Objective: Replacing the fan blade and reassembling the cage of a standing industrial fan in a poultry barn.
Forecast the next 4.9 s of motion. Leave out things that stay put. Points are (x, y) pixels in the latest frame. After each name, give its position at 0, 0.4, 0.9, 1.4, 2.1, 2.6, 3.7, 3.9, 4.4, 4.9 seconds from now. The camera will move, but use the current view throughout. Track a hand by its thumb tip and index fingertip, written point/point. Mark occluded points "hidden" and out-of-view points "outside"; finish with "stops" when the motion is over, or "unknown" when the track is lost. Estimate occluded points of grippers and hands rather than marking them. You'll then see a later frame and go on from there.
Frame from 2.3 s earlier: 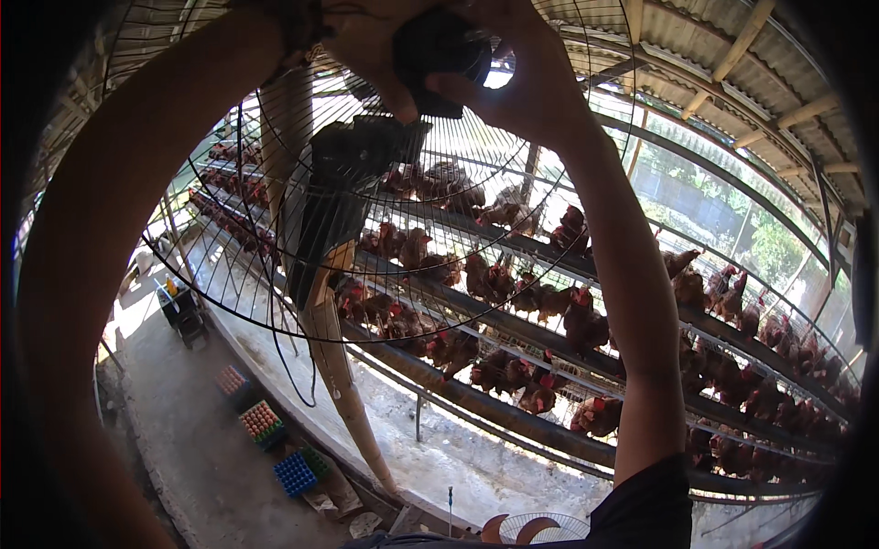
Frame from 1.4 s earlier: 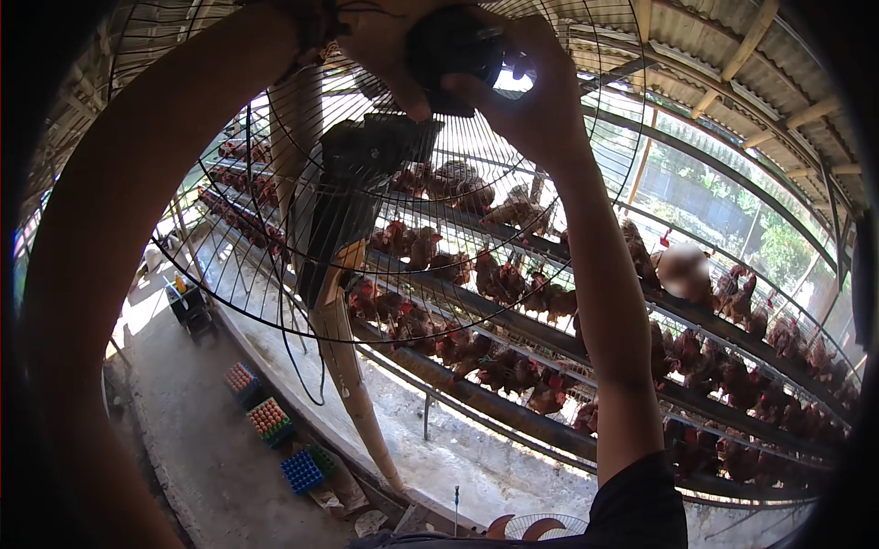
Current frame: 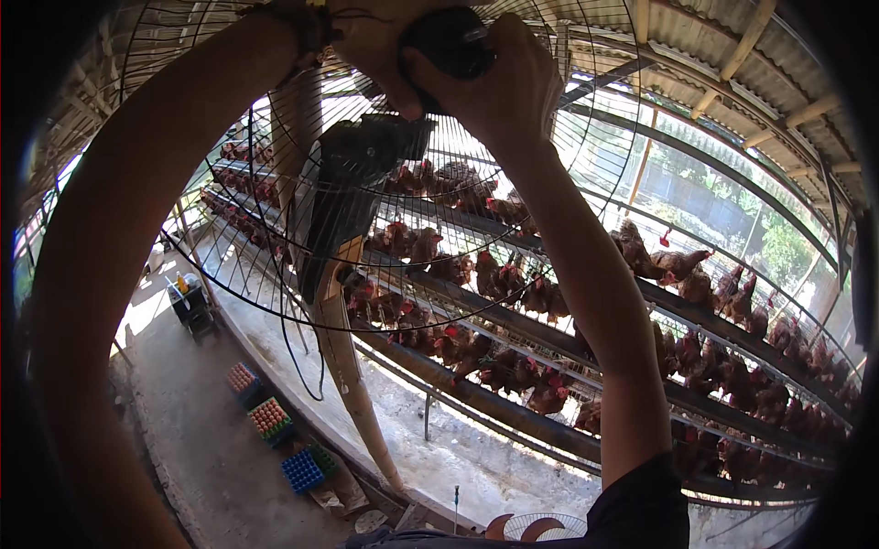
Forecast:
black plastic locking nut: (453, 45) (453, 47) (456, 53) (453, 40) (460, 41) (442, 48) (443, 42) (468, 44) (457, 61) (470, 55)
black wire rear fan guard: hidden hidden (412, 91) (415, 86) (420, 82) (399, 88) (420, 82) (443, 84) (430, 89) (442, 85)
right hand: (416, 72)/(478, 30) (416, 75)/(464, 21) (438, 78)/(472, 21) (418, 64)/(471, 14) (460, 80)/(479, 38) (463, 68)/(466, 36) (434, 73)/(425, 44) (444, 63)/(448, 30) (481, 70)/(435, 31) (476, 68)/(453, 22)

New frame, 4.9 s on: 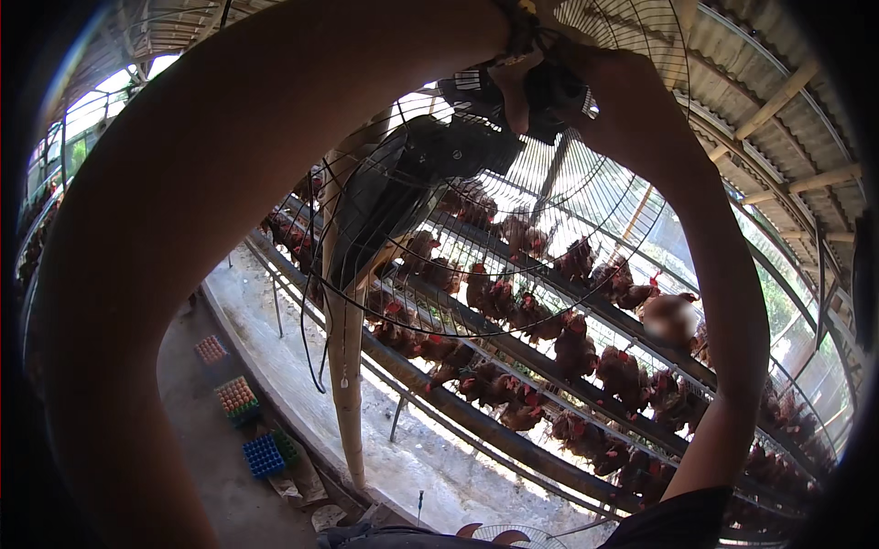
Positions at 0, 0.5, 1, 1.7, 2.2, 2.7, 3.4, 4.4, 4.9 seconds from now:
black plastic locking nut: (556, 91) (553, 74) (559, 97) (529, 77) (553, 89) (549, 84) (555, 83) (543, 74) (549, 80)
black wire rear fan guard: (505, 104) (496, 101) (511, 111) (481, 94) (503, 101) (499, 96) (506, 97) (493, 93) (502, 99)
left hand: outside (546, 102)/(595, 35) (492, 22)/outside (391, 30)/outside (427, 46)/outside (520, 106)/(593, 3) (511, 118)/(585, 25) (484, 104)/(577, 31) (405, 81)/outside
right hand: (559, 104)/(549, 55) (535, 86)/(555, 35) (566, 103)/(542, 55) (541, 98)/(538, 26) (566, 115)/(557, 53) (563, 105)/(547, 46) (561, 101)/(554, 58) (543, 89)/(572, 87) (546, 71)/(588, 81)

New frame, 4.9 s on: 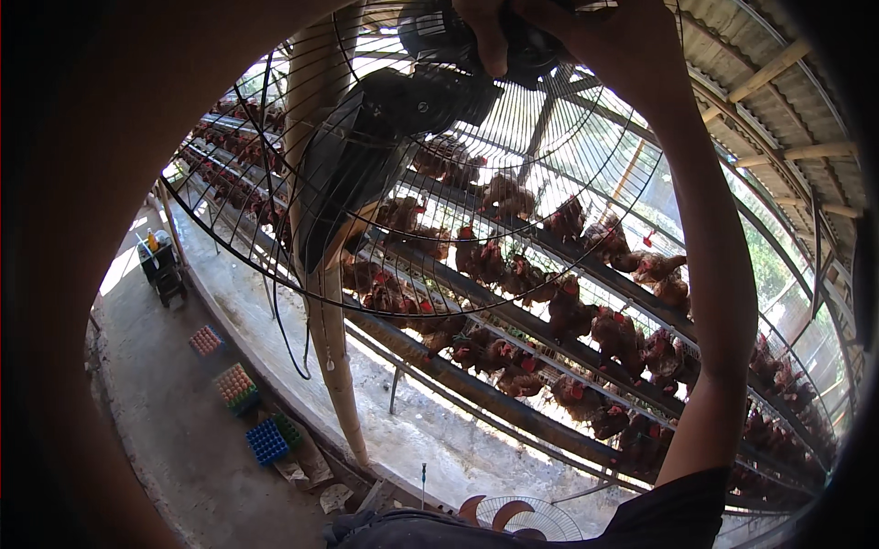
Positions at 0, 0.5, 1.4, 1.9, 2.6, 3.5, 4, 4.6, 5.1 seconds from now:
left hand: (368, 33)/outside (460, 52)/outside (500, 55)/outside unknown
right hand: (531, 8)/(582, 21) outside/(577, 23) outside/(514, 10) (524, 18)/(549, 7) (539, 42)/(557, 2) outside/(589, 43) (516, 37)/(578, 65) (498, 17)/(551, 7) (489, 52)/(552, 32)

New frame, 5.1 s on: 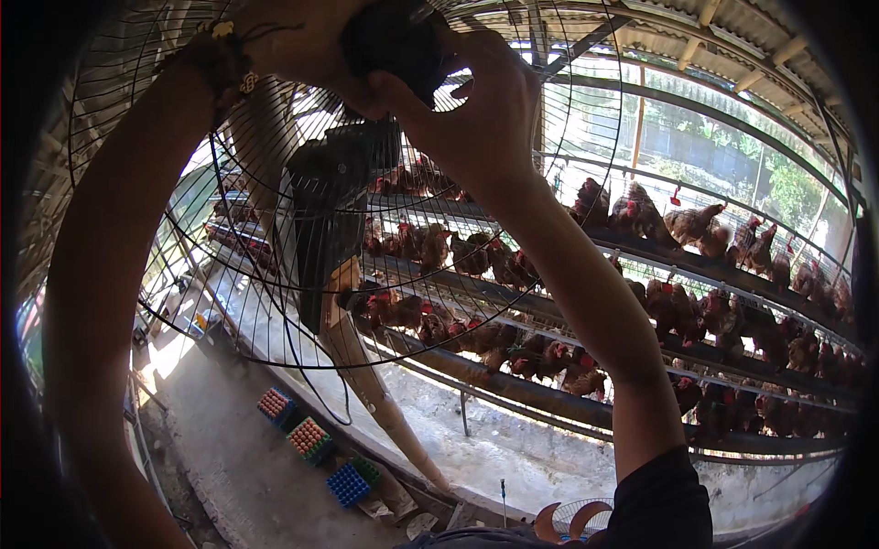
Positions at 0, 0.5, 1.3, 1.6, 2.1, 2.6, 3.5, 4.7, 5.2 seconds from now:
right hand: (378, 93)/(436, 38) (392, 75)/(447, 41) (374, 59)/(438, 28) (381, 89)/(439, 55) (427, 73)/(455, 43) (437, 88)/(440, 88) (467, 65)/(465, 98) (460, 94)/(468, 98) (399, 85)/(419, 12)

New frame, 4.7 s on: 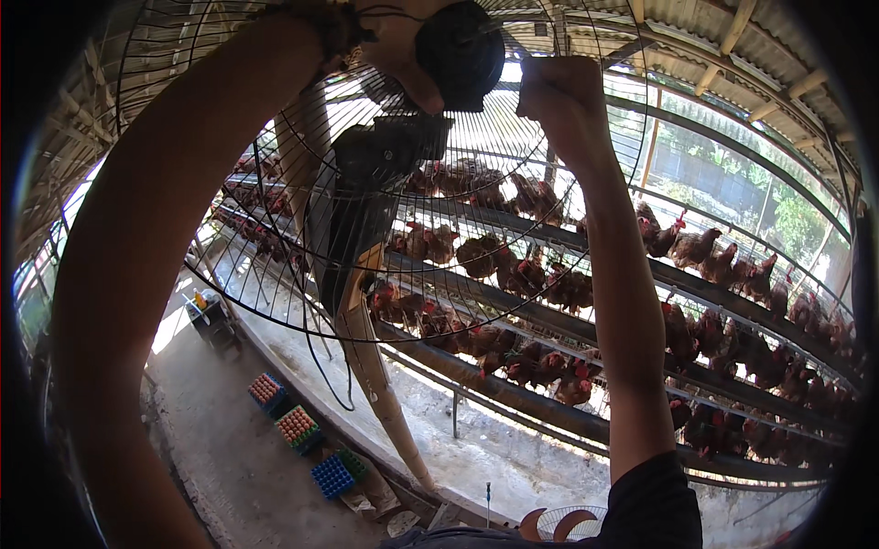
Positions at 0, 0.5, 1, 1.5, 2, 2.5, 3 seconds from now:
right hand: (507, 100)/(514, 105) (450, 84)/(476, 19) (454, 78)/(463, 0) (426, 68)/(488, 28) (428, 70)/(466, 12) (438, 77)/(465, 17) (431, 73)/(476, 23)

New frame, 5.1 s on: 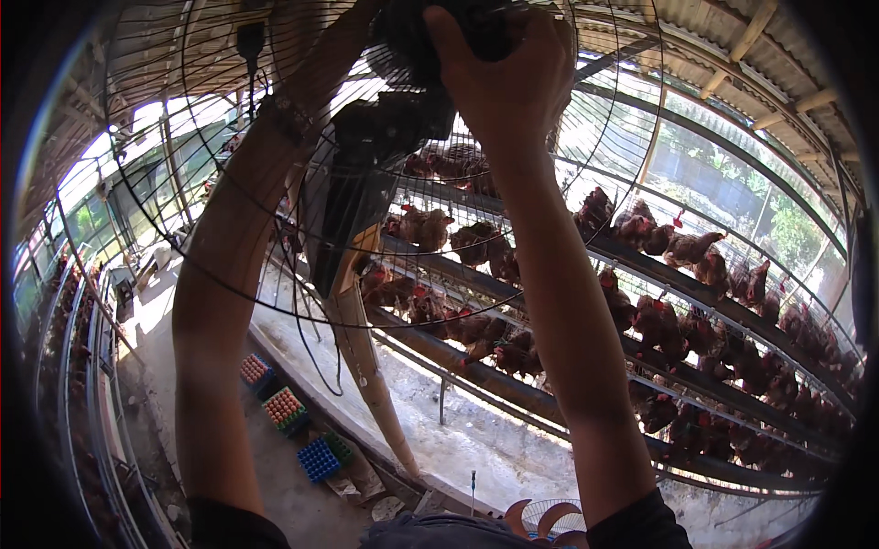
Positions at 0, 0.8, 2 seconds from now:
black wire rear fan guard: (423, 58) (453, 54) (453, 54)
left hand: (370, 34)/outside (427, 420)/(435, 411) (430, 425)/(443, 433)
right hand: (439, 24)/(541, 6) (412, 432)/(414, 401) (424, 455)/(424, 427)

